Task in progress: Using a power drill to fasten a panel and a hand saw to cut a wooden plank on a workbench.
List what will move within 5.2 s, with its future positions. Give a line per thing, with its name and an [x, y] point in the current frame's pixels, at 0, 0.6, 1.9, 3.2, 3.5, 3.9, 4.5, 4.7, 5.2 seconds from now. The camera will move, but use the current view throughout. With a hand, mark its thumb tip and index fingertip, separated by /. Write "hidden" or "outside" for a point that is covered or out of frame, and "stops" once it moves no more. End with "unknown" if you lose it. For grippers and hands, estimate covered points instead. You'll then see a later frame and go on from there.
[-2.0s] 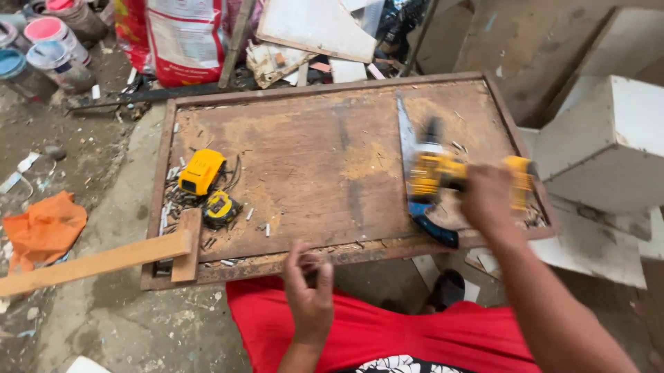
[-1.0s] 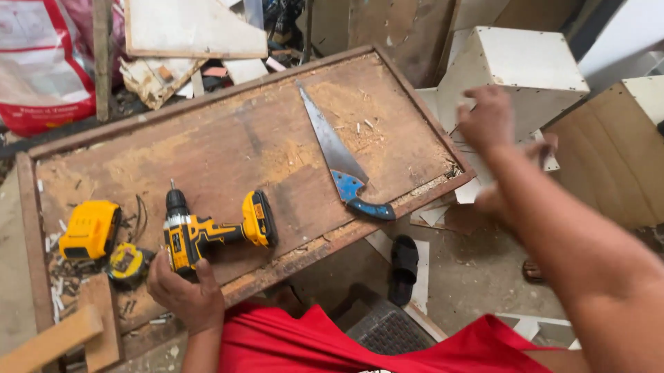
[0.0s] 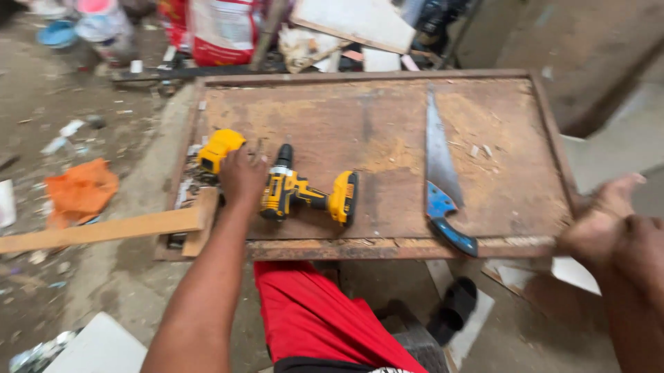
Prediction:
yellow and black cordless drill: [301, 193] [301, 193] [318, 163] [289, 119] stops
long wooden plank: [83, 234] [83, 234] [83, 234] [83, 234] [83, 234] [83, 234] outside [5, 244] [26, 236]
left hand: [264, 156]/[247, 146] [240, 166]/[231, 156] [274, 200]/[249, 185] [306, 208]/[281, 194] [305, 205]/[278, 192] [295, 207]/[279, 194] [201, 218]/[161, 202] [204, 226]/[175, 202] [212, 214]/[189, 200]
right hand: [643, 170]/[591, 191] [460, 238]/[460, 218] [326, 184]/[326, 151] [292, 132]/[281, 104] [295, 142]/[286, 116] [394, 232]/[392, 216] [425, 228]/[434, 207] stops

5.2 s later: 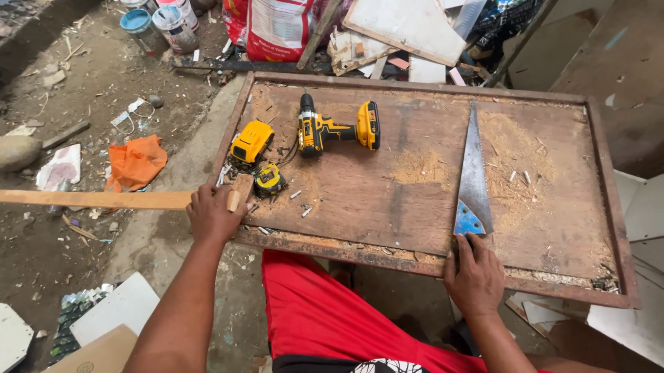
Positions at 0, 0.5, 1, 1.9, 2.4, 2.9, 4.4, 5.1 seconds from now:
long wooden plank: [93, 199] [118, 200] [122, 201] [122, 201] [123, 201] [125, 200] [97, 189] [259, 204]
left hand: [246, 206]/[229, 189] [244, 198]/[234, 191] [244, 198]/[234, 192] [244, 197]/[233, 192] [242, 193]/[233, 191] [243, 197]/[234, 193] [260, 171]/[257, 173] [577, 267]/[559, 168]
right hand: [452, 257]/[458, 236] [453, 256]/[458, 235] [452, 256]/[457, 236] [451, 256]/[457, 236] [451, 256]/[457, 235] [453, 256]/[457, 236] [453, 255]/[456, 236] [345, 214]/[326, 224]

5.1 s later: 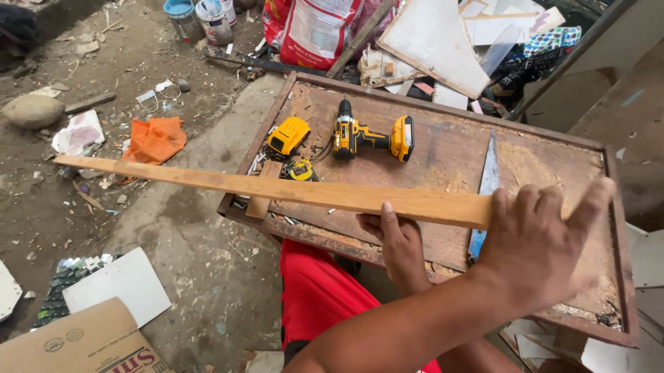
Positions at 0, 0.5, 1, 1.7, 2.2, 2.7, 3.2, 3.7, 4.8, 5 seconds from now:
hand saw with blue and black handle: [488, 189] [488, 189] [488, 189] [488, 189] outside outside [646, 273] [555, 251] [570, 240] [594, 234]
long wooden plank: [296, 192] [363, 194] [364, 193] [370, 183] [384, 183] [400, 198] [401, 224] [342, 213] [389, 224] [387, 222]
left hand: [603, 279]/[602, 188] [327, 231]/[290, 183] [282, 213]/[270, 170] [316, 200]/[306, 176] [321, 198]/[303, 182] [365, 216]/[345, 198] [436, 252]/[426, 219] [320, 218]/[325, 204] [310, 186]/[290, 188] [307, 189]/[296, 189]
right hand: [383, 210]/[359, 219] [636, 210]/[602, 203] [659, 227]/[641, 224] [464, 261]/[488, 238] outside outside [588, 335]/[585, 336] [539, 312]/[537, 310] [488, 250]/[489, 256] [501, 251]/[504, 256]

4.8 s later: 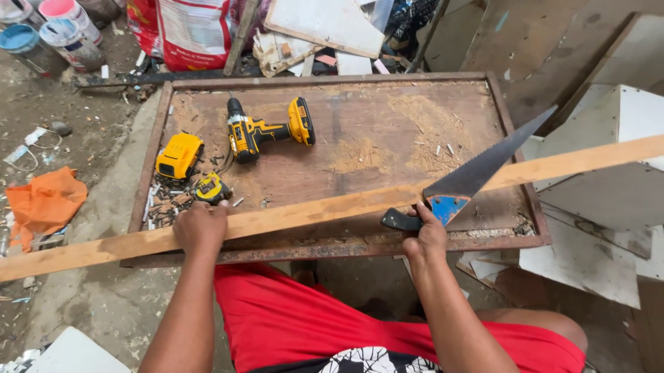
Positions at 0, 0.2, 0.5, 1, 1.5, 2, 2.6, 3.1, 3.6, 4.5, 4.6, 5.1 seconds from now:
hand saw with blue and black handle: [475, 174] [490, 164] [497, 154] [533, 145] [504, 175] [504, 167] [406, 197] [384, 204] [392, 203] [380, 207] [380, 209] [404, 193]
long wooden plank: [322, 210] [318, 210] [313, 209] [326, 203] [339, 210] [323, 210] [326, 205] [329, 204] [329, 198] [336, 200] stops
short wooden block: hidden hidden [277, 229] [315, 218] [319, 210] [319, 210] [319, 210] [323, 208] [331, 201] stops
left hand: [226, 202]/[206, 209] [224, 206]/[215, 208] [256, 196]/[252, 191] [312, 185]/[312, 177] [315, 243]/[295, 187] [308, 236]/[295, 210] [331, 227]/[304, 204] [345, 232]/[315, 234] [345, 220]/[327, 220] [350, 221]/[334, 232] [348, 226]/[332, 232] [349, 232]/[334, 237]
right hand: [418, 203]/[421, 208] [427, 202]/[432, 205] [437, 196]/[443, 201] [475, 182]/[482, 187] [465, 197]/[471, 201] [478, 190]/[473, 195] [410, 268]/[411, 283] [405, 261]/[409, 271] [410, 265]/[412, 278] [406, 270]/[407, 277] [406, 270]/[407, 280] [415, 260]/[431, 234]

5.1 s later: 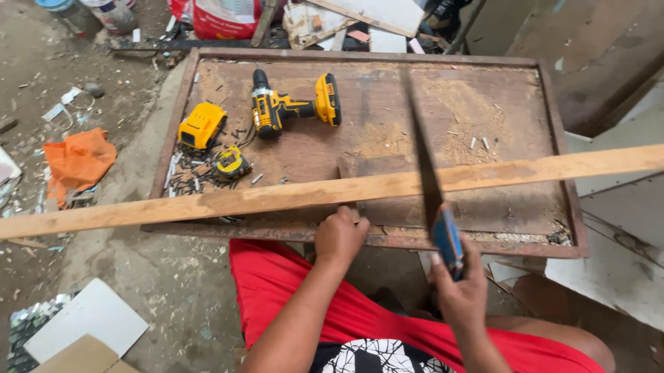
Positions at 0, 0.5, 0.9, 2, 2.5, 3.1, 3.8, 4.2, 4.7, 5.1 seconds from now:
hand saw with blue and black handle: [431, 186] [414, 111] [415, 106] [432, 107] [430, 110] [425, 105] [425, 106] [433, 104] [449, 115] [448, 113]
long wooden plank: [348, 190] [340, 190] [341, 181] [359, 182] [360, 183] [359, 182] [357, 182] [361, 177] [372, 179] [373, 180]
short wooden block: [348, 189] [347, 183] [346, 190] [342, 186] [341, 186] [340, 185] [344, 203] stops
left hand: [366, 221]/[350, 224] [363, 220]/[352, 224] [358, 220]/[351, 226] [353, 218]/[342, 224] [351, 220]/[340, 226] [351, 218]/[343, 226] [338, 200]/[332, 177] [334, 193]/[327, 182] [348, 171]/[329, 186] [349, 173]/[332, 183]
right hand: [433, 258]/[454, 233] [409, 205]/[407, 169] [422, 181]/[422, 171] [442, 189]/[437, 175] [440, 188]/[437, 174] [437, 182]/[441, 175] [437, 183]/[436, 173] [440, 178]/[438, 164] [445, 180]/[443, 164] [438, 183]/[439, 166]

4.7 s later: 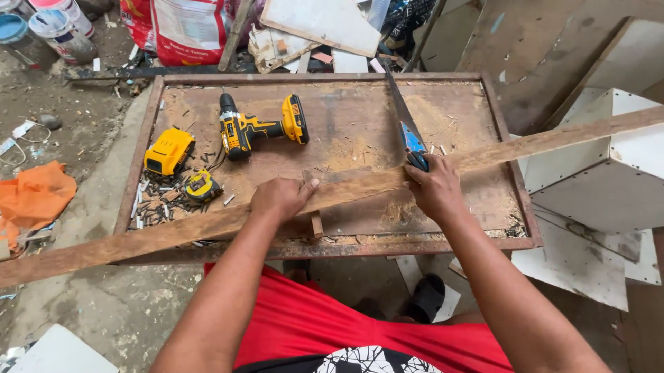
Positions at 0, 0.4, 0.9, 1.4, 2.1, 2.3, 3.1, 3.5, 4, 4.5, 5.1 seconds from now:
hand saw with blue and black handle: [407, 124] [405, 122] [428, 141] [402, 197] [396, 208] [401, 213] [399, 211] [397, 210] [400, 211] [486, 208] [534, 208]
long wooden plank: [342, 190] [344, 190] [347, 188] [346, 191] [349, 189] [355, 190] [362, 185] [358, 185] [358, 188] [364, 170] [286, 214]
left hand: [316, 183]/[300, 199] [318, 184]/[302, 196] [321, 182]/[305, 196] [323, 181]/[297, 200] [360, 198]/[363, 183] [352, 191]/[363, 187] [377, 170]/[360, 185] [380, 169]/[361, 196] [382, 171]/[363, 194] [368, 157]/[345, 181] [165, 221]/[150, 224]
right hand: [409, 184]/[406, 169] [403, 187]/[403, 172] [433, 219]/[469, 188] [410, 268]/[421, 242] [400, 278]/[412, 241] [408, 283]/[417, 245] [415, 277]/[419, 250] [407, 282]/[417, 253] [412, 281]/[421, 252] [486, 296]/[491, 280] [533, 284]/[547, 265]

